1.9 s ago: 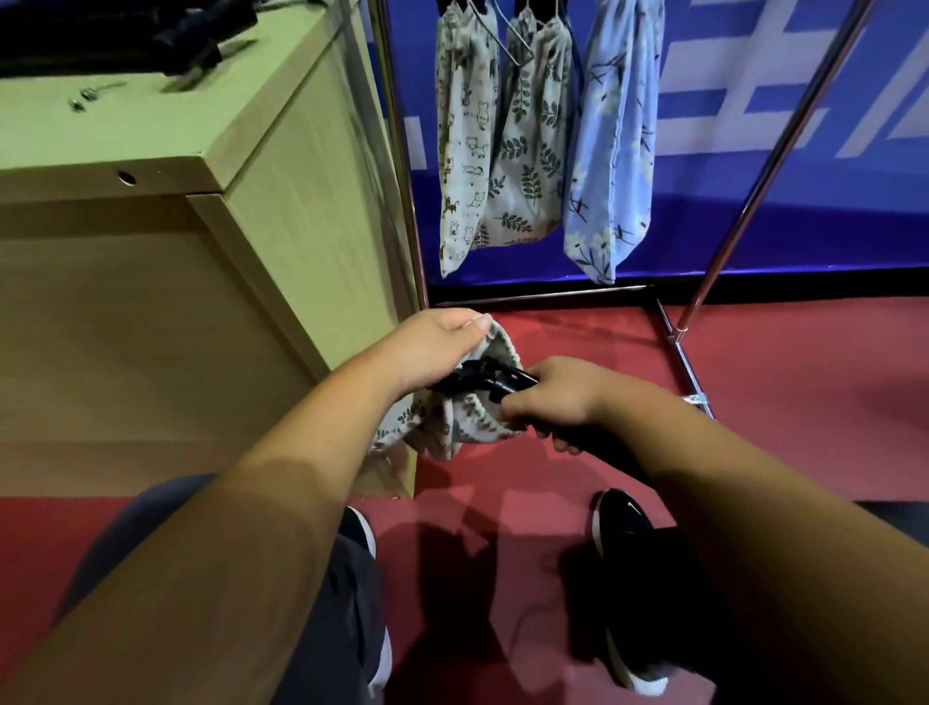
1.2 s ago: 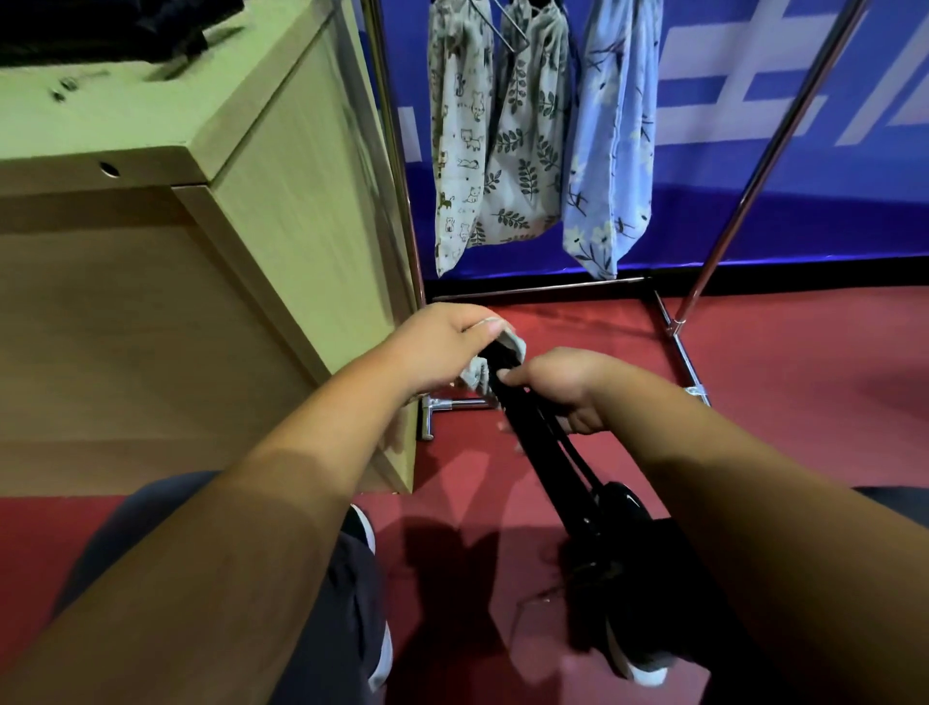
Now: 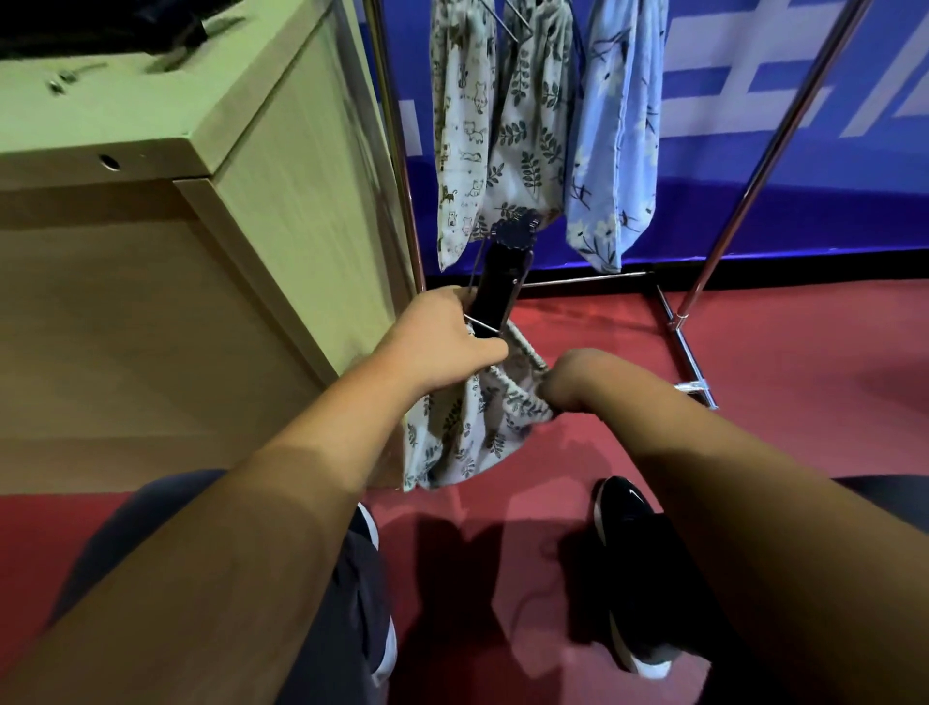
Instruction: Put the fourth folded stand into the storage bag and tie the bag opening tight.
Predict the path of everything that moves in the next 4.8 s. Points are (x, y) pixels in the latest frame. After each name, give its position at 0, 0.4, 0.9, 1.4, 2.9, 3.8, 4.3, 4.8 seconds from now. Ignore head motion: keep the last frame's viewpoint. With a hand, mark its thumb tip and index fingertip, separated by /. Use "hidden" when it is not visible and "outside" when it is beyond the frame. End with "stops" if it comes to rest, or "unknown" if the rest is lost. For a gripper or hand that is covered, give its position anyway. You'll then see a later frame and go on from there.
leaf-print drawstring bag: (467, 419) (481, 410) (511, 398) (531, 386) (493, 397) (493, 381) (507, 364) (520, 375)
black folded stand (pump-like): (493, 298) (483, 298) (469, 303) (497, 315) (468, 321) (467, 303) (478, 295) (497, 304)
left hand: (496, 344)/(489, 332) (487, 355)/(468, 352) (487, 357)/(464, 343) (479, 335)/(482, 302) (423, 293)/(443, 272) (415, 236)/(441, 271) (461, 214)/(450, 268) (452, 205)/(474, 260)
right hand: (540, 396)/(553, 403) (538, 337)/(525, 352) (527, 302)/(529, 323) (540, 290)/(559, 315) (551, 306)/(531, 253) (579, 294)/(556, 225) (555, 281)/(576, 212) (610, 219)/(597, 253)

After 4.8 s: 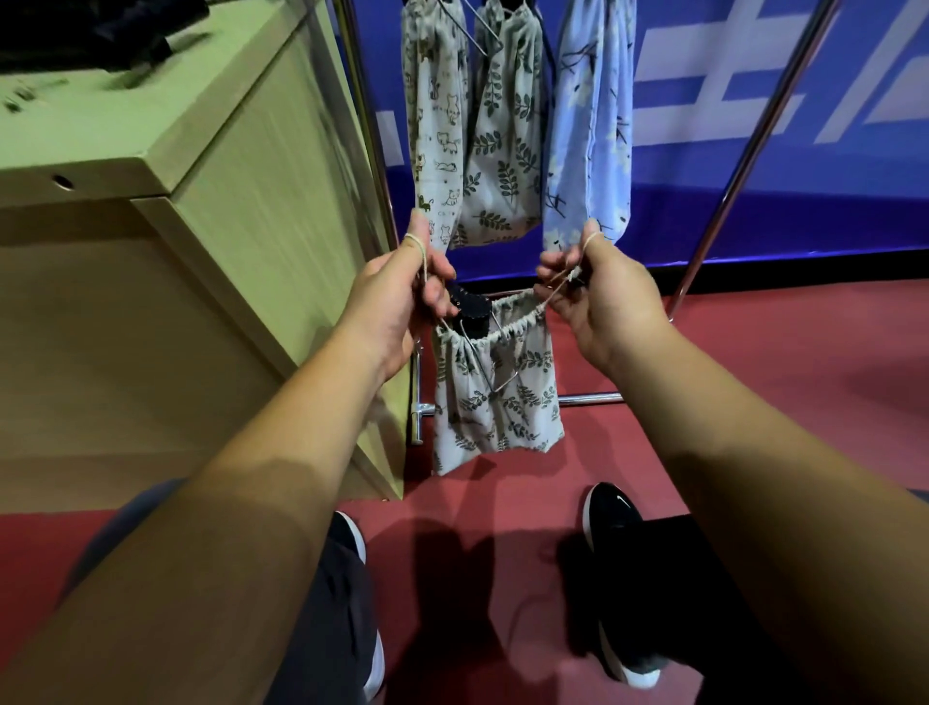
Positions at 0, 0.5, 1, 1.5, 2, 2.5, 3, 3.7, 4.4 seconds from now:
leaf-print drawstring bag: (496, 387) (489, 395) (496, 409) (505, 433) (477, 390) (502, 412) (504, 451) (556, 492) (655, 354)
black folded stand (pump-like): (472, 315) (470, 322) (469, 349) (479, 343) (469, 343) (492, 354) (509, 374) (548, 385) (705, 212)
left hand: (424, 217)/(446, 272) (408, 220)/(406, 276) (450, 219)/(438, 310) (461, 248)/(416, 327) (421, 198)/(427, 242) (495, 258)/(490, 261) (502, 287)/(494, 294) (554, 321)/(568, 292) outside
right hand: (583, 229)/(570, 263) (613, 270)/(607, 291) (593, 220)/(570, 297) (566, 225)/(590, 293) (517, 211)/(528, 276) (488, 258)/(481, 277) (502, 279)/(483, 285) (555, 251)/(543, 270) outside

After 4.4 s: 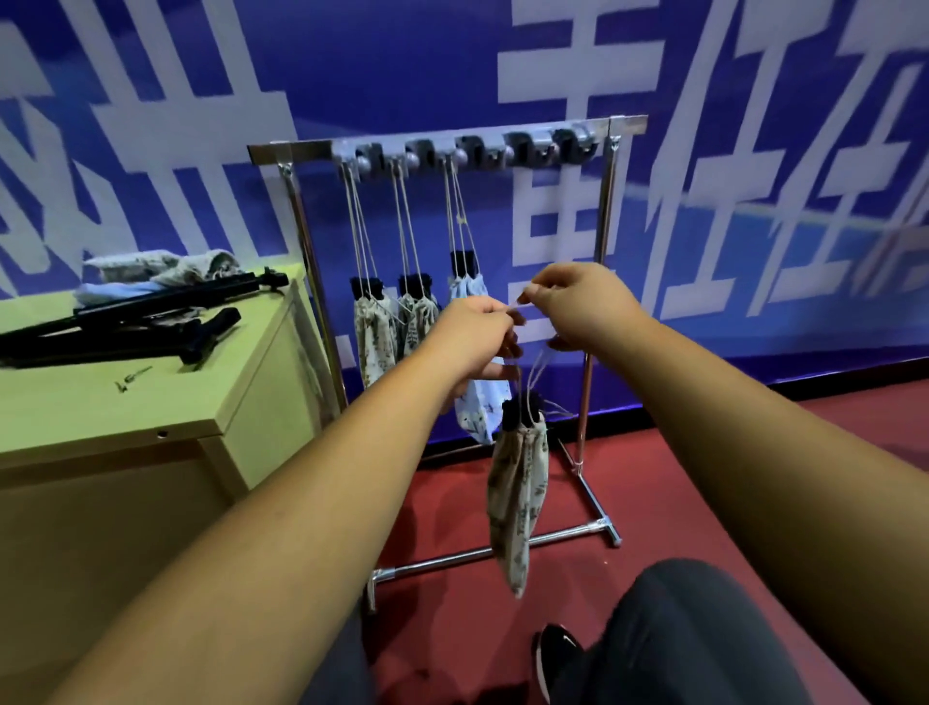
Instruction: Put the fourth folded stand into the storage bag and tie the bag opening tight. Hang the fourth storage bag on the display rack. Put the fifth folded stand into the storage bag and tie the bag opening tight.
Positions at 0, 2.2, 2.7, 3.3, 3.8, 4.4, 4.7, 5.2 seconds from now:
leaf-print drawstring bag: (518, 494) (494, 335) stops
black folded stand (pump-like): (521, 411) (506, 274) stops
animal-print drawstring bag: (174, 267) (174, 267) (174, 267) (174, 267) (174, 267) (155, 266) (149, 264) (124, 231)
left hand: (501, 325)/(521, 329) (431, 214)/(445, 224) (217, 282)/(223, 290) (29, 338)/(45, 346) (30, 372)/(40, 364) (56, 346)/(55, 363) (57, 341)/(56, 362) (39, 297)/(44, 283)
right hand: (529, 281)/(522, 299) (468, 184)/(468, 189) (292, 261)/(299, 278) (143, 308)/(143, 326) (136, 307)/(122, 317) (162, 291)/(160, 283) (174, 276)/(154, 250) (114, 166)/(42, 113)

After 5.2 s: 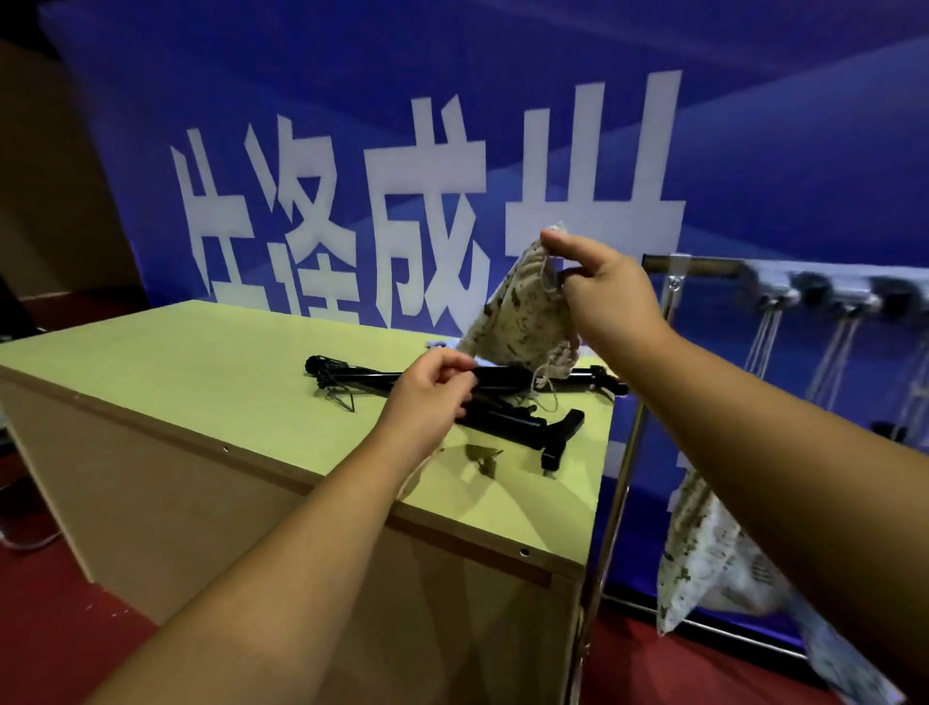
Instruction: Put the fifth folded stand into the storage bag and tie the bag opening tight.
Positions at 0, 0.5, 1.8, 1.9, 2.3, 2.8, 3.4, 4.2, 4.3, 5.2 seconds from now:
animal-print drawstring bag: (523, 320) (565, 348) (410, 624) (407, 613) (432, 615) (453, 620) (507, 641) outside outside outside
small metal needle pin: (479, 464) (479, 464) (479, 464) (479, 464) (472, 466) (479, 485) hidden hidden hidden hidden
left hand: (469, 377)/(477, 366) (605, 307)/(589, 293) (395, 490)/(390, 505) (426, 486)/(409, 498) (445, 497)/(410, 526) (465, 488)/(448, 526) (516, 471)/(525, 528) (558, 644)/(559, 702) (562, 676)/outside outside
right hand: (576, 278)/(545, 229) (609, 136)/(602, 129) (532, 479)/(532, 499) (514, 484)/(515, 500) (473, 462)/(497, 485) (483, 479)/(501, 508) (546, 536)/(518, 543) outside outside outside

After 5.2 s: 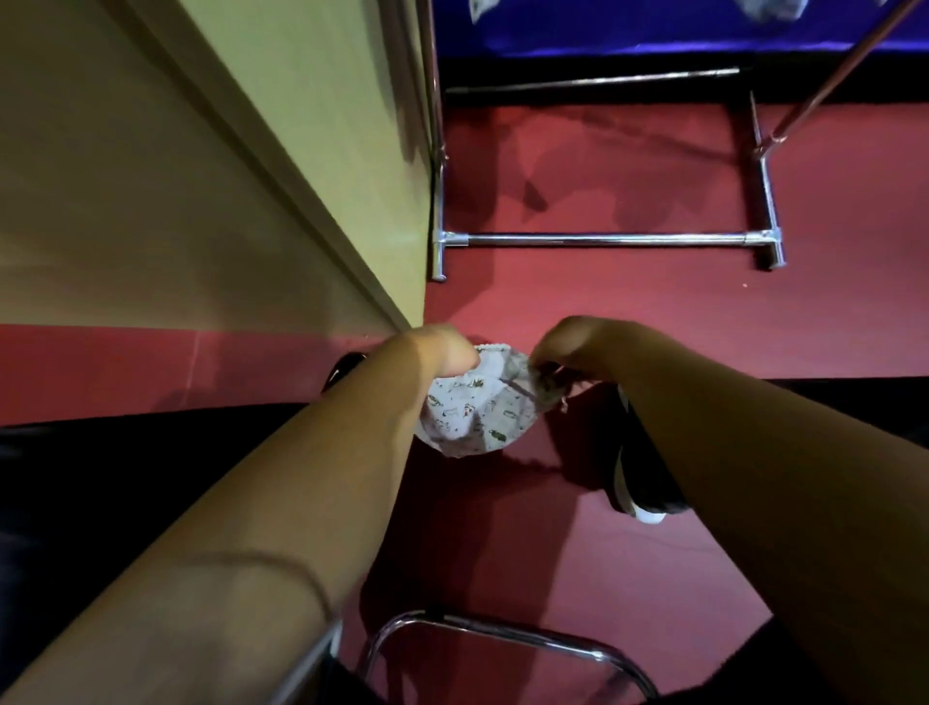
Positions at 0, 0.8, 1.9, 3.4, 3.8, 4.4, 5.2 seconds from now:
animal-print drawstring bag: (479, 403) (491, 437) (515, 344) (529, 341) stops
left hand: (469, 357)/(452, 356) (481, 384)/(474, 389) (520, 263)/(517, 274) outside/(351, 41) unknown
right hand: (547, 373)/(541, 381) (545, 362)/(542, 348) (534, 311)/(521, 318) outside unknown

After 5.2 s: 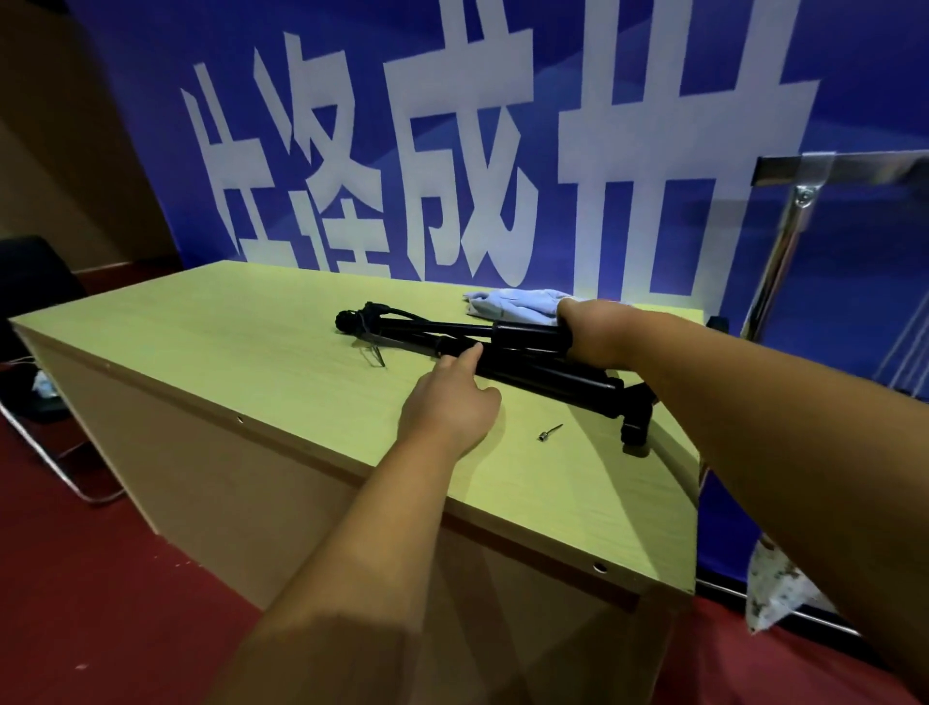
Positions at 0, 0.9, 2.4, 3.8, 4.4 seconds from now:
black folded stand (pump-like): (525, 336) (628, 133) outside outside outside
left hand: (487, 386)/(478, 338) (599, 169)/(612, 156) (820, 431)/(763, 297) (876, 617)/(860, 549) outside
right hand: (576, 350)/(560, 323) (698, 219)/(714, 184) outside (897, 679)/(886, 669) (927, 631)/(914, 654)

